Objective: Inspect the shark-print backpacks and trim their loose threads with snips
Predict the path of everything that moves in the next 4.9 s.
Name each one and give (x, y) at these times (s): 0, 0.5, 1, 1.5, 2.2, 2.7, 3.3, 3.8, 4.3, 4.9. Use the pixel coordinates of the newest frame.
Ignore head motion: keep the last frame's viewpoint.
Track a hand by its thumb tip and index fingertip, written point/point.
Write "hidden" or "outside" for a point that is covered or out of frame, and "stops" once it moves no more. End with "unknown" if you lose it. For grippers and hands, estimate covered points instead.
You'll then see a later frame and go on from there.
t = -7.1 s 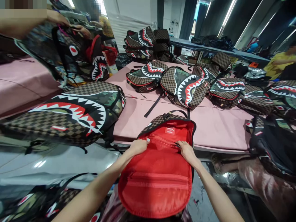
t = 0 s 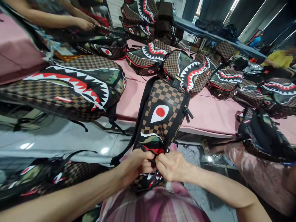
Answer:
checkered camo shark-print backpack: (158, 129) (161, 129) (167, 131) (165, 132) (165, 132) (164, 131) (162, 131) (163, 131) (159, 131) (153, 128)
small metal thread snips: hidden (175, 158) hidden hidden hidden hidden hidden (146, 153) (189, 150) (157, 162)
left hand: (158, 155)/(145, 158) (157, 158)/(149, 163) (161, 157)/(161, 157) (156, 160)/(158, 160) (156, 160)/(159, 159) (155, 159)/(158, 159) (155, 159)/(158, 158) (153, 159)/(155, 162) (152, 157)/(153, 159) (150, 157)/(148, 159)
right hand: (158, 162)/(159, 164) (166, 159)/(163, 151) (167, 154)/(167, 154) (161, 155)/(162, 160) (159, 155)/(161, 161) (161, 155)/(162, 157) (161, 153)/(160, 151) (155, 155)/(153, 156) (173, 154)/(171, 159) (160, 159)/(153, 154)

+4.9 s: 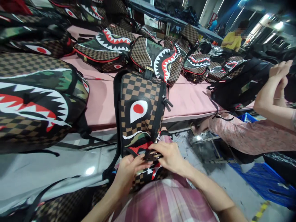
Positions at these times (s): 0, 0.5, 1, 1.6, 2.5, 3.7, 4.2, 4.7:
checkered camo shark-print backpack: (141, 126) (127, 138) (158, 121) (148, 130) (146, 128) (149, 123) (153, 124) (154, 121)
small metal thread snips: (156, 155) hidden hidden (162, 139) (150, 125) (159, 145) (170, 152) (172, 148)
right hand: (157, 152)/(150, 150) (161, 119)/(158, 120) (180, 127)/(172, 118) (167, 135)/(152, 129) (150, 132)/(151, 127) (156, 139)/(152, 141) (170, 147)/(165, 150) (168, 144)/(165, 147)

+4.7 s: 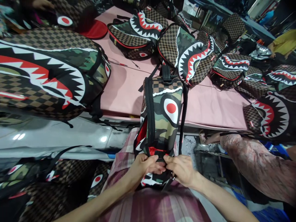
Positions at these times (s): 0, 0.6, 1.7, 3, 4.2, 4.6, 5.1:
checkered camo shark-print backpack: (161, 131) (156, 129) (143, 128) (147, 127) (143, 130) (145, 128) (145, 128)
small metal thread snips: (173, 175) (173, 132) (133, 124) (139, 124) (127, 131) (130, 124) (129, 123)
left hand: (161, 154)/(160, 164) (163, 128)/(153, 129) (125, 130)/(123, 129) (121, 129)/(117, 131) (124, 129)/(122, 132) (122, 125)/(120, 129) (123, 124)/(119, 129)
right hand: (170, 168)/(165, 169) (164, 131)/(165, 137) (128, 123)/(128, 129) (139, 127)/(140, 122) (132, 130)/(131, 131) (133, 124)/(134, 121) (132, 124)/(132, 121)

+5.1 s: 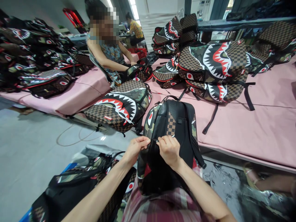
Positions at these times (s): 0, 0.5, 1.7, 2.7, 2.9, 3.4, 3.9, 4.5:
small metal thread snips: (156, 141) (156, 141) (168, 140) (160, 145) (160, 145) (160, 145) (161, 141) (160, 141)
left hand: (152, 141)/(149, 144) (152, 142)/(150, 145) (156, 140)/(155, 142) (154, 142)/(154, 143) (152, 142)/(152, 144) (151, 147)/(148, 150) (150, 142)/(153, 136) (148, 143)/(148, 146)
right hand: (158, 141)/(158, 139) (158, 141)/(158, 140) (169, 142)/(169, 139) (163, 145)/(163, 142) (161, 145)/(161, 143) (161, 144)/(162, 144) (162, 142)/(162, 141) (161, 140)/(162, 140)

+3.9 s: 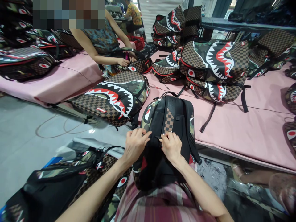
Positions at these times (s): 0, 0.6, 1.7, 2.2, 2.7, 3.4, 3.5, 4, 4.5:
checkered camo shark-print backpack: (164, 143) (164, 143) (164, 144) (164, 143) (164, 146) (188, 127) (189, 126) (189, 126) (192, 123)
small metal thread snips: (160, 138) (158, 138) (155, 138) (155, 138) (183, 131) (246, 124) (248, 124) (266, 121) outside
left hand: (149, 138)/(151, 133) (146, 139)/(146, 142) (149, 136)/(148, 139) (150, 136)/(148, 139) (155, 116)/(149, 111) (178, 143)/(176, 140) (180, 144)/(179, 141) (187, 147)/(189, 142) (154, 120)/(159, 107)
right hand: (161, 139)/(161, 138) (160, 137)/(161, 136) (157, 138)/(157, 137) (157, 137)/(156, 139) (177, 130)/(179, 127) (246, 125)/(226, 115) (237, 124)/(226, 120) (260, 117)/(250, 107) outside

